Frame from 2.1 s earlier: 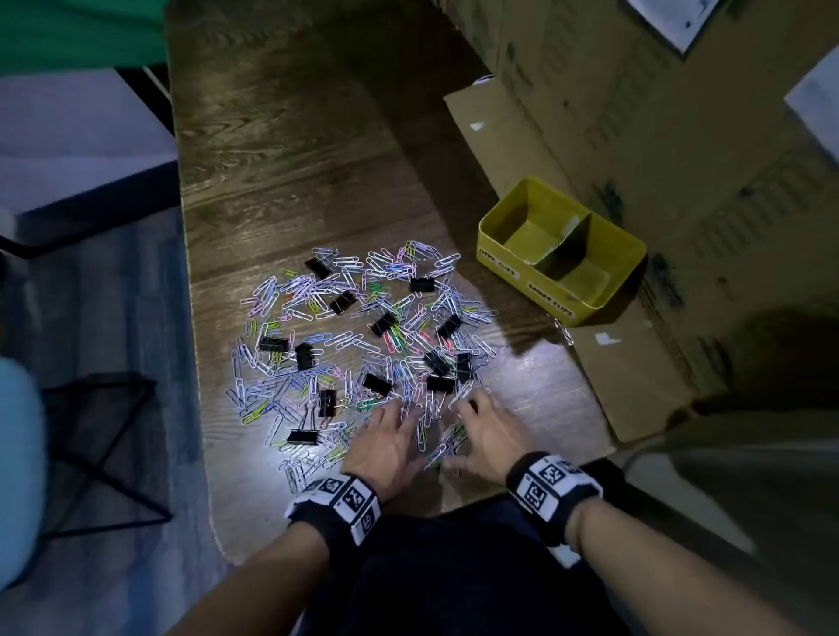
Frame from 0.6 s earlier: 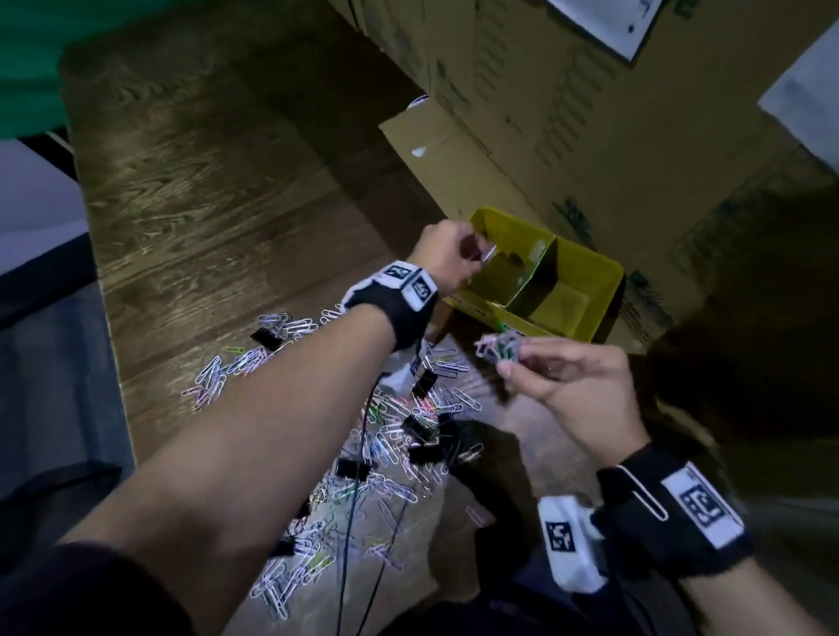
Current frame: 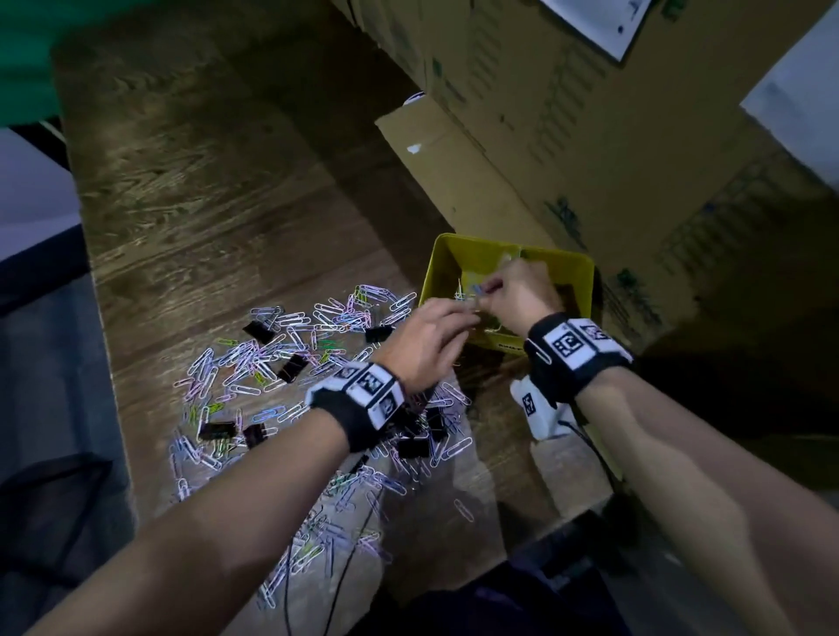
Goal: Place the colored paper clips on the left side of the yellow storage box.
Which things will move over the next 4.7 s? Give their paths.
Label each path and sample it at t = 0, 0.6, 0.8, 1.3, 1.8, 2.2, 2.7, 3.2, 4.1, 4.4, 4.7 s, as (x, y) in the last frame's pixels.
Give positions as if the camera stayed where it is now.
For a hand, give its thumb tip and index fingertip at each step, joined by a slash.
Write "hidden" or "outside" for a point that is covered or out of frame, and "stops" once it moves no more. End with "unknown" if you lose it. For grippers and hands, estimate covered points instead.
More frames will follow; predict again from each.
black binder clip: (413, 447) (413, 447) (413, 447) (423, 452) (392, 433) (367, 418) stops
bunch of colored paper clips: hidden hidden hidden hidden hidden hidden (431, 448) (437, 439) (493, 257) (468, 278) (467, 306)
left hand: (464, 335)/(474, 326) (443, 428)/(436, 399) (406, 419)/(409, 391) (425, 463)/(415, 432) (385, 446)/(382, 436) (413, 471)/(428, 443) (407, 453)/(424, 423) (405, 441)/(425, 419) (465, 295)/(462, 283) (405, 331)/(410, 325) (422, 385)/(417, 363)
right hand: (475, 294)/(481, 285) (465, 422)/(456, 417) (456, 513)/(471, 506) (454, 476)/(453, 460) (428, 459)/(432, 421) (433, 484)/(428, 412) (451, 444)/(443, 433) (446, 441)/(441, 424) (485, 265)/(487, 257) (462, 285)/(461, 278) (445, 304)/(441, 282)

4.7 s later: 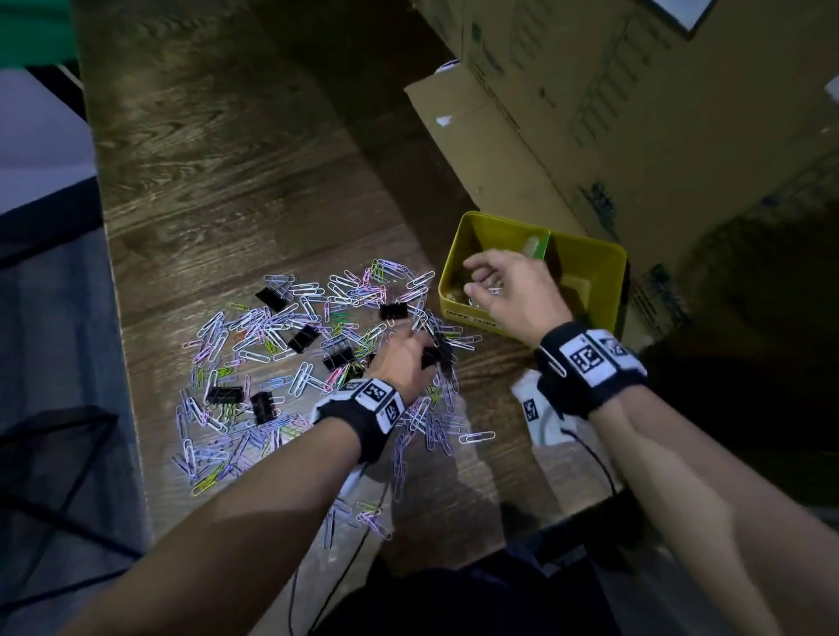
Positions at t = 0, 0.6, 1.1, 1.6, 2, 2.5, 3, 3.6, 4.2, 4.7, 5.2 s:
bunch of colored paper clips: hidden hidden hidden hidden hidden (429, 367) (412, 361) (421, 272) (500, 282) hidden hidden
bunch of colored paper clips: hidden hidden hidden hidden hidden hidden (442, 376) (469, 356) (502, 228) (484, 280) (484, 280)
left hand: (435, 367)/(431, 343) (374, 354)/(369, 315) (374, 336)/(364, 316) (421, 308)/(431, 273) (430, 387)/(445, 350) (428, 381)/(429, 351) (418, 368)/(415, 354) (425, 292)/(428, 280) (440, 275)/(447, 273) (434, 401)/(440, 378) (432, 432)/(436, 374)
right hand: (468, 284)/(465, 262) (466, 426)/(467, 421) (451, 394)/(445, 391) (448, 436)/(453, 391) (433, 400)/(450, 337) (437, 387)/(447, 350) (455, 381)/(445, 375) (475, 361)/(481, 348) (507, 238)/(514, 226) (465, 321)/(456, 299) (430, 457)/(457, 368)

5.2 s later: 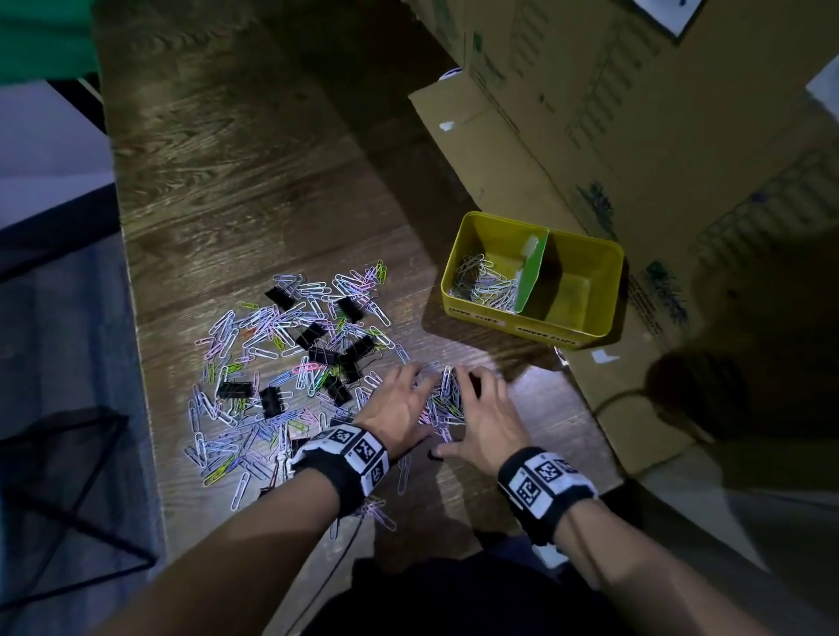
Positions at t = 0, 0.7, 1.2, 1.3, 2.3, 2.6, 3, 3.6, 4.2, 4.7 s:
bunch of colored paper clips: hidden (428, 401) (424, 342) (433, 313) hidden hidden hidden hidden hidden hidden
bunch of colored paper clips: (443, 404) (453, 405) (480, 364) (487, 352) (480, 272) (486, 285) hidden hidden hidden hidden
bunch of colored paper clips: hidden hidden hidden hidden hidden hidden (414, 409) (423, 406) (428, 414) (440, 399)
left hand: (435, 426)/(439, 370) (424, 398)/(429, 391) (406, 356)/(409, 344) (416, 329)/(418, 316) (412, 396)/(416, 387) (387, 413)/(399, 392) (390, 388)/(403, 356) (414, 413)/(420, 393) (412, 411)/(423, 386) (395, 403)/(387, 409)
right hand: (433, 451)/(459, 363) (463, 406)/(449, 385) (482, 370)/(487, 347) (495, 360)/(502, 331) (477, 273)/(476, 254) (430, 342)/(425, 331) (429, 435)/(429, 421) (439, 417)/(434, 400) (441, 416)/(433, 407) (445, 405)/(451, 386)

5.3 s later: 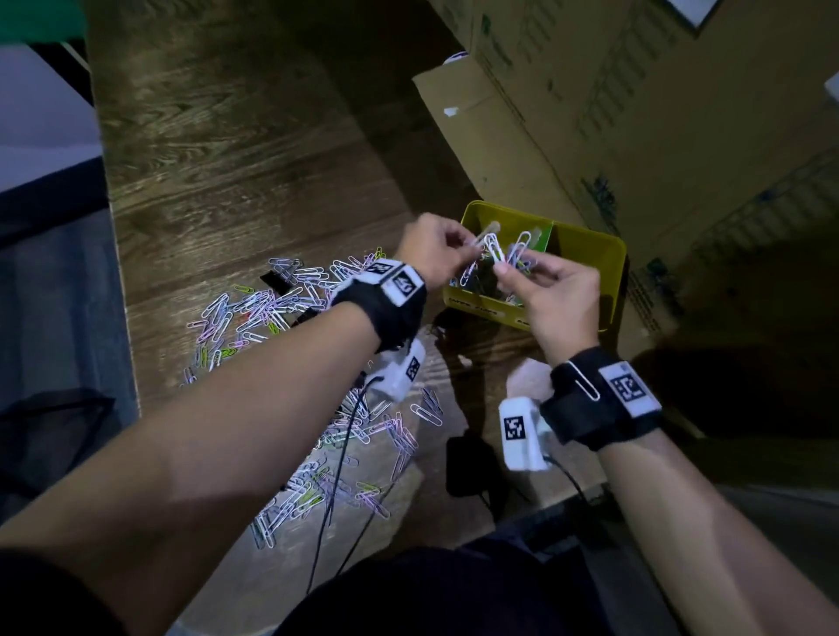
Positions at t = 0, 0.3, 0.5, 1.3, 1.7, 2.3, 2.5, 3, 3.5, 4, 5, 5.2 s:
black binder clip: (316, 416) (316, 416) (316, 416) (316, 416) (289, 395) stops
bunch of colored paper clips: (503, 252) (496, 243) (484, 267) (485, 275) hidden hidden hidden hidden hidden hidden hidden hidden
bunch of colored paper clips: hidden hidden hidden (413, 414) (399, 411) (403, 416) (399, 412) (382, 404) (411, 295) (488, 264) (485, 272) hidden
bunch of colored paper clips: hidden hidden hidden hidden hidden hidden hidden (424, 406) (470, 370) (513, 236) hidden hidden
left hand: (479, 249)/(477, 250) (467, 253)/(477, 251) (416, 327)/(429, 334) (381, 443)/(384, 452) (364, 416)/(369, 402) (394, 430)/(400, 396) (391, 428)/(396, 410) (376, 414)/(373, 397) (407, 323)/(409, 306) (496, 269)/(492, 245) (364, 389)/(379, 356) (377, 415)/(394, 377)
right hand: (498, 267)/(513, 248) (493, 249)/(502, 237) (478, 271)/(481, 249) (427, 475)/(431, 473) (410, 443)/(421, 390) (424, 420)/(421, 407) (428, 418)/(416, 402) (426, 418)/(422, 397) (464, 384)/(466, 358) (508, 250)/(518, 231) (425, 439)/(429, 428) (411, 427)/(418, 381)

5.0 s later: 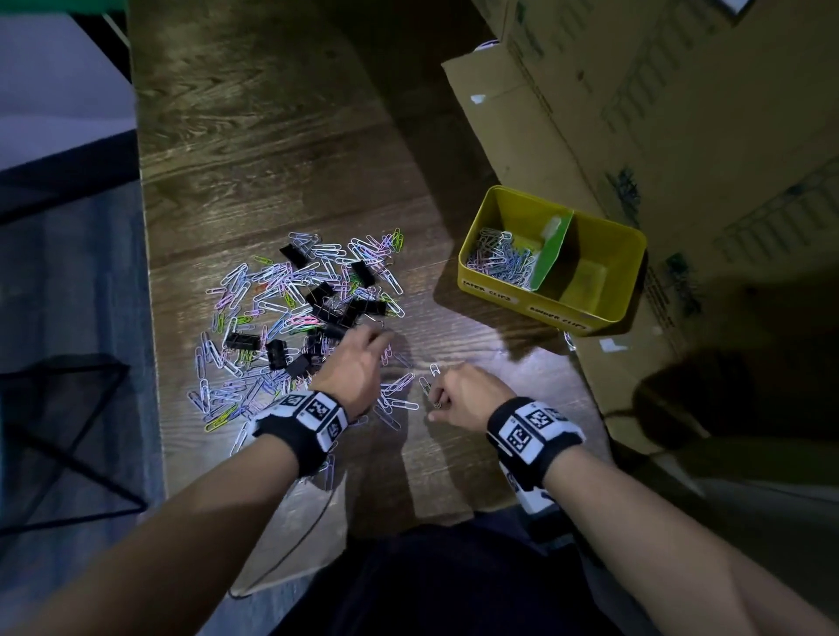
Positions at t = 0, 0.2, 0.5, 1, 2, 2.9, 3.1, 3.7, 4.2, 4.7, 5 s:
bunch of colored paper clips: (404, 391) (411, 385) (392, 398) (395, 393) (402, 392) (419, 399) (420, 399) (427, 399) (477, 246) (500, 253) (500, 260)
left hand: (374, 364)/(390, 333) (384, 390)/(404, 355) (363, 408)/(384, 368) (387, 423)/(381, 372) (399, 410)/(398, 387) (408, 397)/(414, 377) (407, 404)/(409, 392) (410, 404)/(417, 389) (464, 264)/(462, 263) (457, 239)/(477, 236) (368, 328)/(368, 329)
right hand: (430, 417)/(434, 407) (417, 404)/(427, 361) (402, 436)/(415, 366) (404, 435)/(409, 374) (427, 411)/(405, 387) (440, 413)/(422, 407) (436, 408)/(418, 397) (433, 408)/(435, 408) (481, 271)/(483, 266) (498, 244)/(494, 226) (411, 309)/(398, 300)

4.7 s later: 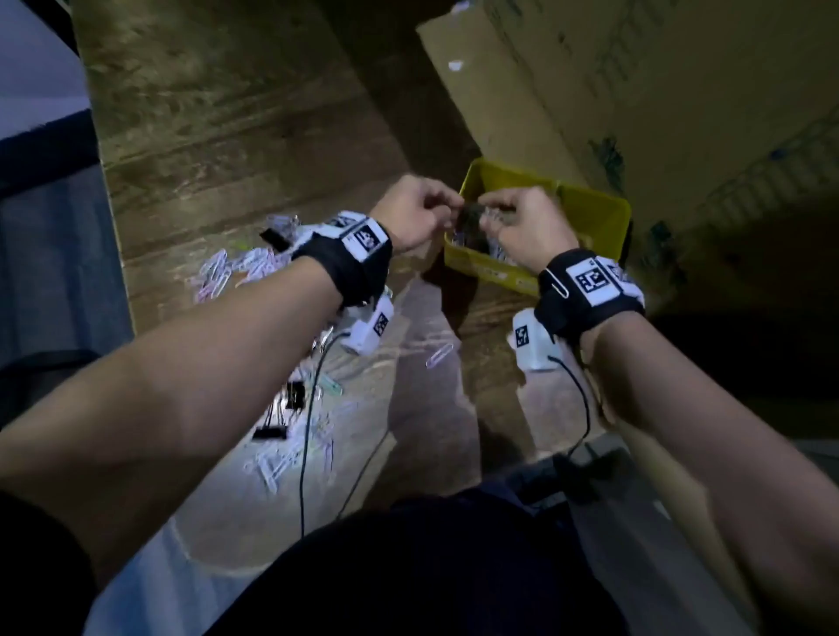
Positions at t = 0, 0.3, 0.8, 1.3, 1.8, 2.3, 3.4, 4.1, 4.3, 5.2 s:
black binder clip: (270, 433) (272, 433) (274, 432) (217, 354) (219, 344) (219, 344) (219, 344) (219, 344) (219, 344) hidden
black binder clip: (295, 395) (295, 395) (286, 405) (345, 328) (365, 309) (365, 309) (365, 309) (365, 309) (365, 309) hidden
bunch of colored paper clips: hidden hidden hidden (290, 441) (312, 431) (330, 426) (380, 395) (401, 373) (412, 358) (523, 199)
bunch of colored paper clips: hidden hidden hidden hidden hidden hidden hidden (353, 370) (344, 345) hidden
left hand: (444, 212)/(464, 209) (358, 308)/(358, 309) (287, 448)/(274, 423) (226, 359)/(212, 347) (291, 423)/(263, 393) (293, 431)/(277, 445) (374, 414)/(371, 372) (360, 375)/(362, 368) (356, 357)/(357, 353) (458, 210)/(472, 207)
right hand: (485, 215)/(480, 197) (400, 287)/(386, 278) (291, 415)/(277, 391) (333, 324)/(335, 319) (391, 359)/(399, 329) (384, 395)/(407, 343) (391, 406)/(377, 365) (399, 378)/(407, 362) (409, 367)/(411, 354) (512, 199)/(526, 198)

